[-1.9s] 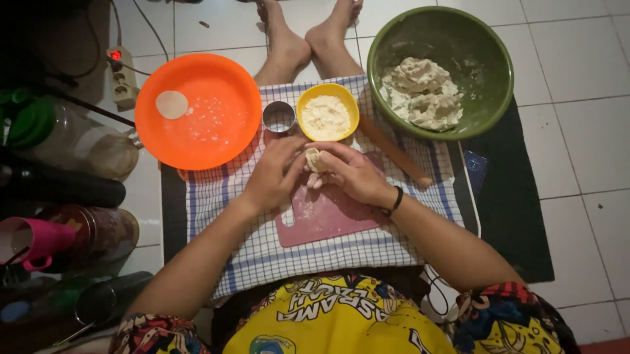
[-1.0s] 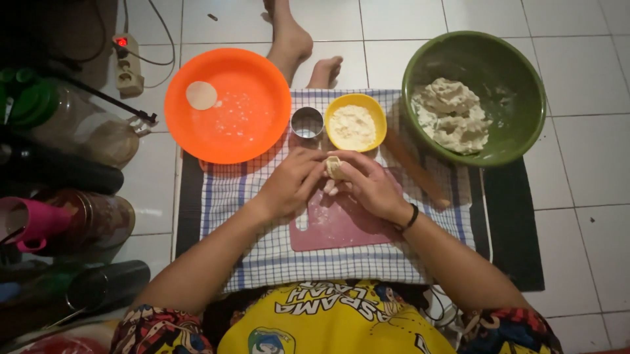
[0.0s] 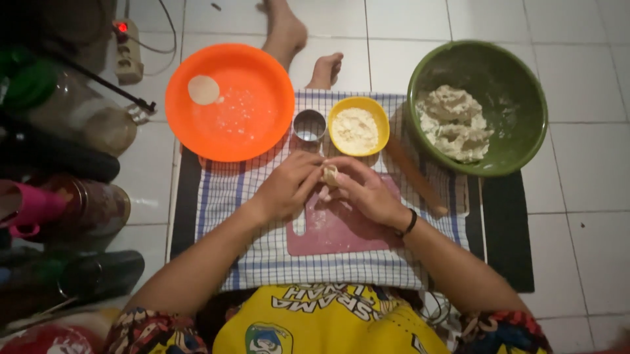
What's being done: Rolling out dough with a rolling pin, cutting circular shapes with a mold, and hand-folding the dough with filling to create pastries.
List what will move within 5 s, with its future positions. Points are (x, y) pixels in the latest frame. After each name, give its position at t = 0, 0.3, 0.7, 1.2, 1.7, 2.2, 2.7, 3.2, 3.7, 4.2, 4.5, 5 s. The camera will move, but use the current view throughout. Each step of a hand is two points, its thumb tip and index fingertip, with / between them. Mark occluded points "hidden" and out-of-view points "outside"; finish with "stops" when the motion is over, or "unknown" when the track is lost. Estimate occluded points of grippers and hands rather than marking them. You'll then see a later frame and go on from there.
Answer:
left hand: (319, 172)/(321, 179) (318, 172)/(319, 180) (317, 173)/(319, 181) (317, 173)/(318, 182) (316, 174)/(317, 184) (314, 172)/(315, 182) (316, 173)/(317, 183) (318, 173)/(317, 182) (314, 172)/(319, 174) (321, 172)/(326, 172) stops
right hand: (337, 177)/(325, 163) (333, 177)/(320, 163) (332, 177)/(320, 164) (332, 179)/(320, 166) (332, 181)/(320, 168) (333, 181)/(321, 167) (333, 181)/(320, 169) (332, 178)/(320, 167) (329, 188)/(319, 167) (333, 181)/(321, 176) (330, 188)/(318, 177) (329, 185)/(319, 176)

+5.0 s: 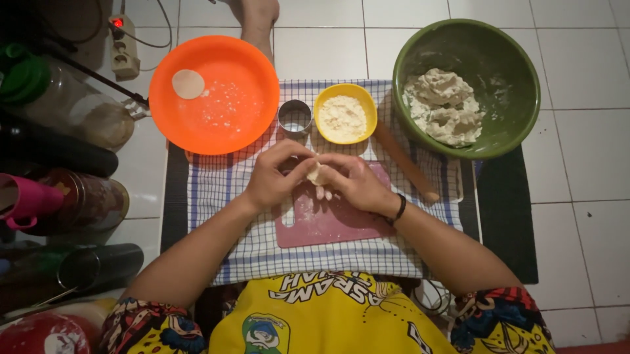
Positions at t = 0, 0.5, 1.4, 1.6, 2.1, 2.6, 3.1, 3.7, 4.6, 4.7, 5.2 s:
left hand: (315, 164)/(315, 156) (315, 163)/(315, 150) (304, 157)/(316, 157) (303, 156)/(315, 154) (305, 157)/(316, 158) (306, 158)/(317, 159) (306, 158)/(316, 156) (307, 158)/(317, 157) (303, 156)/(316, 155) stops
right hand: (318, 173)/(308, 164) (321, 182)/(309, 158) (326, 169)/(308, 157) (322, 180)/(311, 150) (317, 181)/(313, 173) (318, 167)/(309, 156) (317, 181)/(310, 155) (329, 160)/(314, 161) (323, 176)/(312, 159) (323, 174)/(312, 162) (321, 181)/(310, 161)

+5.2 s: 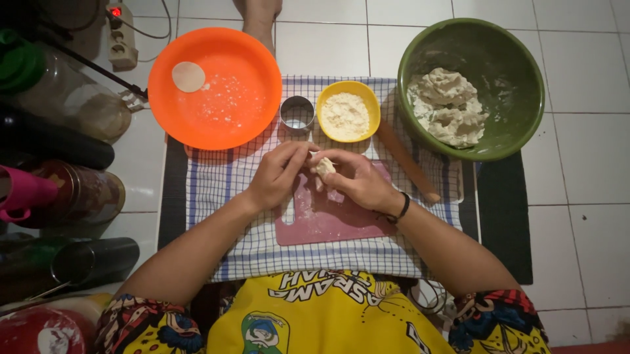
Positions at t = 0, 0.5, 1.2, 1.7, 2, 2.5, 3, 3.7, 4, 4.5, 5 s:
small piece of dough: (325, 168) (331, 168) (330, 168) (325, 181) (325, 182) (330, 175) (325, 174) (328, 172) (325, 173) (320, 174) (315, 175)
right hand: (323, 176)/(313, 155) (324, 169)/(313, 167) (326, 169)/(309, 159) (322, 188)/(311, 175) (317, 184)/(305, 170) (315, 195)/(310, 167) (324, 170)/(309, 160) (325, 169)/(312, 163) (325, 170)/(332, 190) (328, 168)/(351, 200) (311, 185)/(306, 161)

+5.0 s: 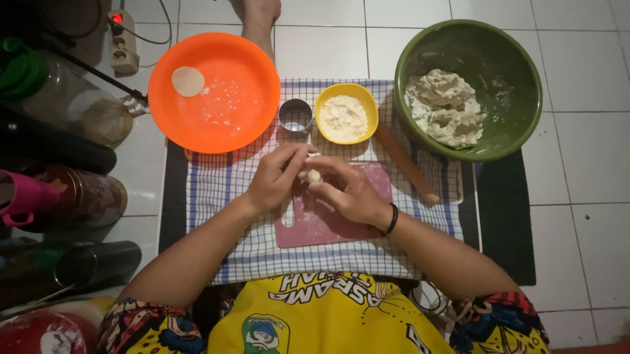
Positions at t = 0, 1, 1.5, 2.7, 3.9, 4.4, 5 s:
small piece of dough: (314, 177) (316, 177) hidden hidden hidden hidden (314, 190)
left hand: (304, 153)/(317, 152) (305, 154)/(316, 154) (313, 167)/(317, 162) (314, 167)/(320, 155) (314, 167)/(319, 154) (311, 169)/(317, 155) (310, 174)/(319, 156)
right hand: (311, 187)/(305, 163) (319, 181)/(315, 166) (347, 121)/(334, 116) (325, 166)/(307, 165) (318, 185)/(300, 181) (319, 180)/(307, 186) (317, 182)/(301, 167)

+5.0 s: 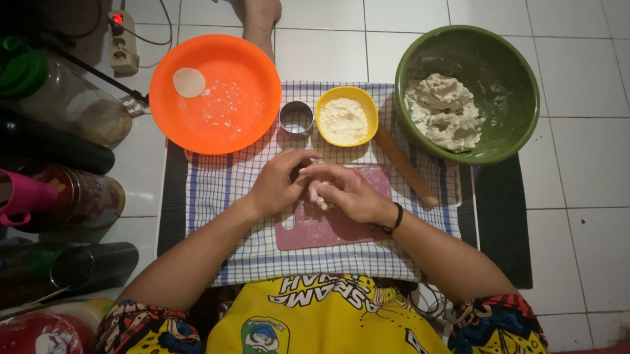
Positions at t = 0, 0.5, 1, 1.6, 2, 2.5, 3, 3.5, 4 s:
small piece of dough: (317, 191) (321, 186) (326, 181) (326, 176) (321, 181) (322, 185) (319, 193) (320, 179) (319, 188)
right hand: (320, 183)/(304, 167) (329, 185)/(335, 211) (314, 194)/(304, 174) (317, 185)/(308, 165) (321, 185)/(307, 167) (304, 209)/(296, 181) (320, 193)/(304, 196) (311, 197)/(301, 165) (314, 194)/(302, 187)

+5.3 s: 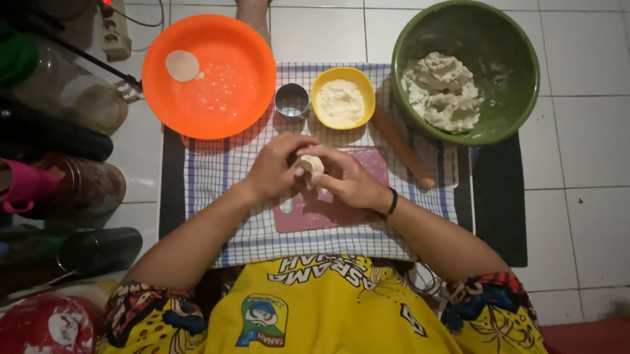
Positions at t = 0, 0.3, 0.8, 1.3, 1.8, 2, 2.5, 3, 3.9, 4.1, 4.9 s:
small piece of dough: (311, 165) (323, 167) (326, 171) (330, 171) (321, 169) (320, 173) (322, 174) (315, 179) (321, 173) stops
right hand: (313, 178)/(302, 150) (312, 182)/(310, 154) (318, 176)/(314, 187) (328, 166)/(322, 193) (318, 175)/(306, 178) (315, 180)/(309, 186) (318, 181)/(315, 191) (306, 198)/(313, 208) (315, 177)/(329, 196) (316, 176)/(321, 196) (316, 178)/(302, 163)

